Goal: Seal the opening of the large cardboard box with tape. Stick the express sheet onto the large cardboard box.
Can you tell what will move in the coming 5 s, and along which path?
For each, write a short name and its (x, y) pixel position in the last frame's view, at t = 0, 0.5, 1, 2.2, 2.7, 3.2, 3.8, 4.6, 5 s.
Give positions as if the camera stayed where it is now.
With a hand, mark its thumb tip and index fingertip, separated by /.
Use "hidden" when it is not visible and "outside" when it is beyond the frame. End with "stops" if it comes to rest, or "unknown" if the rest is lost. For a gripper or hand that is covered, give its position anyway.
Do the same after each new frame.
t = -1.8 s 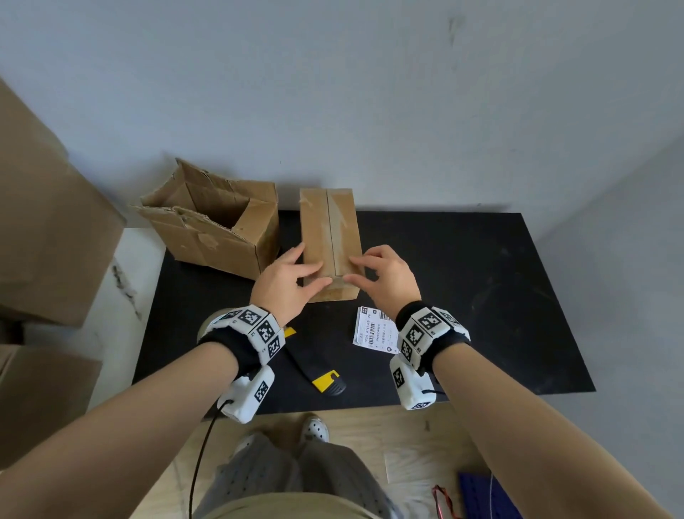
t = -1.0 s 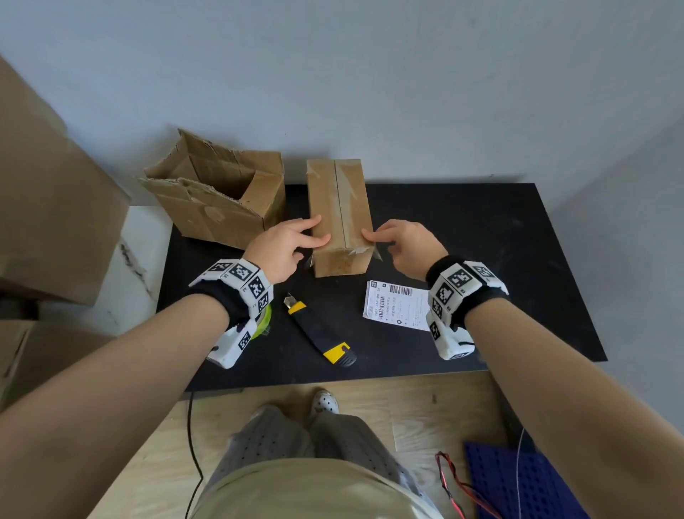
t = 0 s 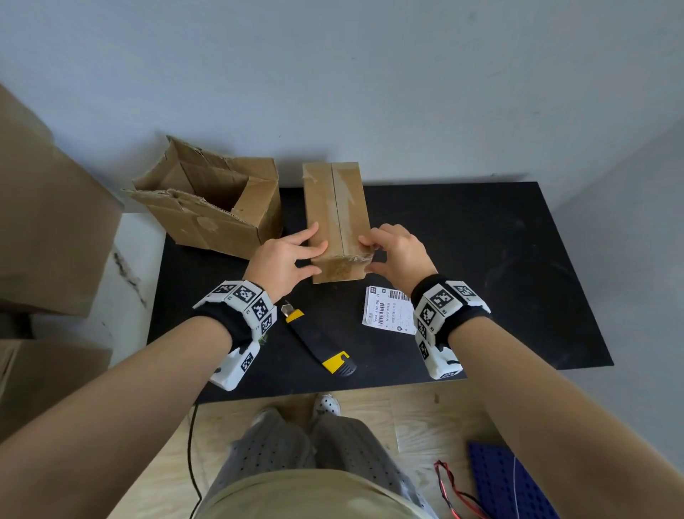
taped brown cardboard box: (337, 220) (337, 220) (337, 220) (353, 217) (356, 225) (346, 232) stops
printed white express label: (392, 310) (392, 310) (392, 310) (392, 310) (392, 310) (392, 310) (392, 310) (408, 319) (429, 313)
left hand: (318, 270)/(324, 244) (317, 264)/(327, 243) (330, 261)/(324, 243) (350, 224)/(311, 218) (324, 246)/(322, 226) (313, 256)/(313, 238) (362, 310)/(375, 295) (383, 350)/(391, 322) (381, 333)/(381, 303)
right hand: (365, 268)/(366, 248) (362, 263)/(365, 247) (347, 266)/(364, 238) (383, 243)/(384, 236) (389, 254)/(384, 230) (379, 257)/(376, 233) (415, 303)/(410, 289) (432, 321)/(431, 295) (458, 308)/(456, 305)

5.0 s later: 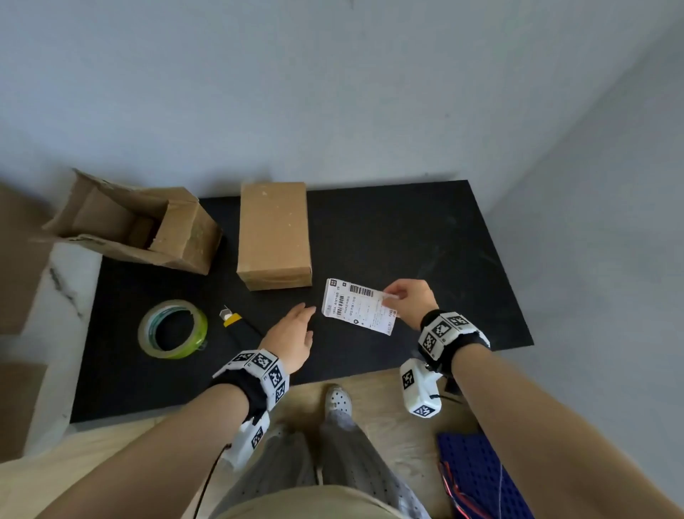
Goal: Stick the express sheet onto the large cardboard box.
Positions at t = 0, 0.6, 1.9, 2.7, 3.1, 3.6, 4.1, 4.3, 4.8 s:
printed white express label: (360, 306) (316, 263) (260, 242) (323, 242) (335, 242) (281, 247) (273, 238) (281, 222) (288, 220)
blank white label backing paper: hidden hidden hidden (250, 285) (256, 312) (261, 317) stops
left hand: (312, 327)/(314, 299) (266, 267)/(275, 272) (218, 241)/(221, 239) (195, 292)/(200, 292) (216, 309)/(219, 312) (271, 281)/(260, 286) (242, 248)/(239, 244) (243, 235)/(237, 229) (256, 235)/(253, 234)
right hand: (385, 299)/(382, 297) (346, 261)/(352, 247) (266, 222)/(261, 226) (353, 230)/(350, 228) (355, 231)/(352, 233) (296, 230)/(290, 231) (308, 205)/(292, 218) (310, 214)/(295, 214) (290, 238)/(296, 232)

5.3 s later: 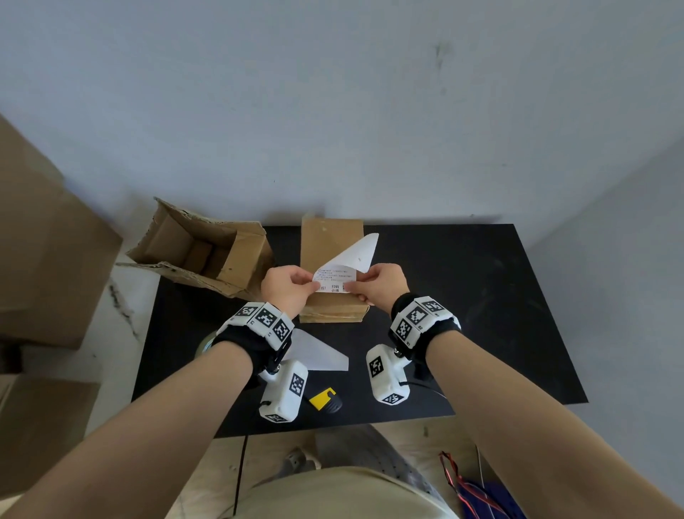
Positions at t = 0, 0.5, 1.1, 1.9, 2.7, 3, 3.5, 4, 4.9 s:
printed white express label: (345, 265) (336, 263) (340, 267) (334, 259) (332, 261) (332, 261) (339, 269) stops
left hand: (318, 281)/(315, 276) (318, 284)/(308, 279) (322, 292)/(323, 286) (327, 287)/(331, 269) (328, 286)/(319, 228) (326, 286)/(316, 218) (329, 287)/(330, 214) (334, 283)/(310, 220) (332, 260)/(314, 228)
right hand: (343, 288)/(355, 284) (342, 290)/(355, 280) (359, 276)/(362, 270) (347, 303)/(344, 276) (343, 253)/(337, 224) (337, 251)/(332, 217) (344, 260)/(335, 222) (346, 258)/(342, 222) (348, 262)/(344, 226)

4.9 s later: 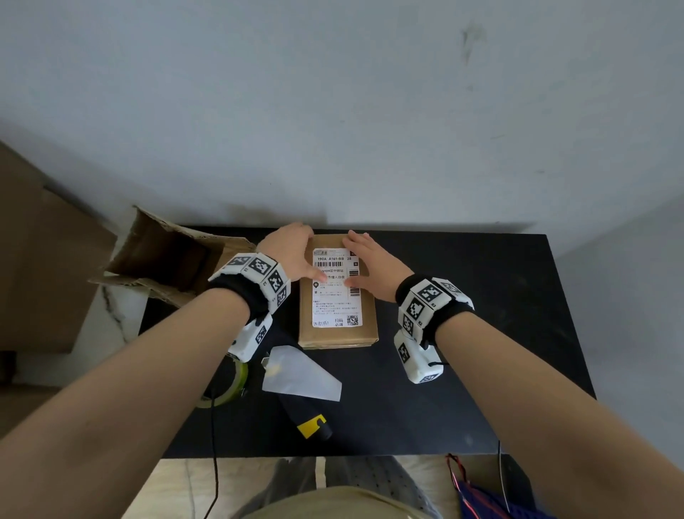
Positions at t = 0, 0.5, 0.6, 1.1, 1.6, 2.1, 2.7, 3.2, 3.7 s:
left hand: (329, 278)/(312, 238) (326, 294)/(321, 246) (329, 301)/(323, 253) (327, 325)/(317, 260) (318, 344)/(328, 298) (297, 355)/(320, 315) (313, 363)/(321, 317) (302, 365)/(320, 323) (313, 360)/(320, 314)
right hand: (347, 281)/(346, 238) (347, 279)/(336, 242) (342, 278)/(329, 243) (353, 276)/(353, 245) (337, 309)/(333, 276) (353, 359)/(352, 319) (354, 362)/(353, 321) (360, 358)/(353, 332) (343, 345)/(344, 307)

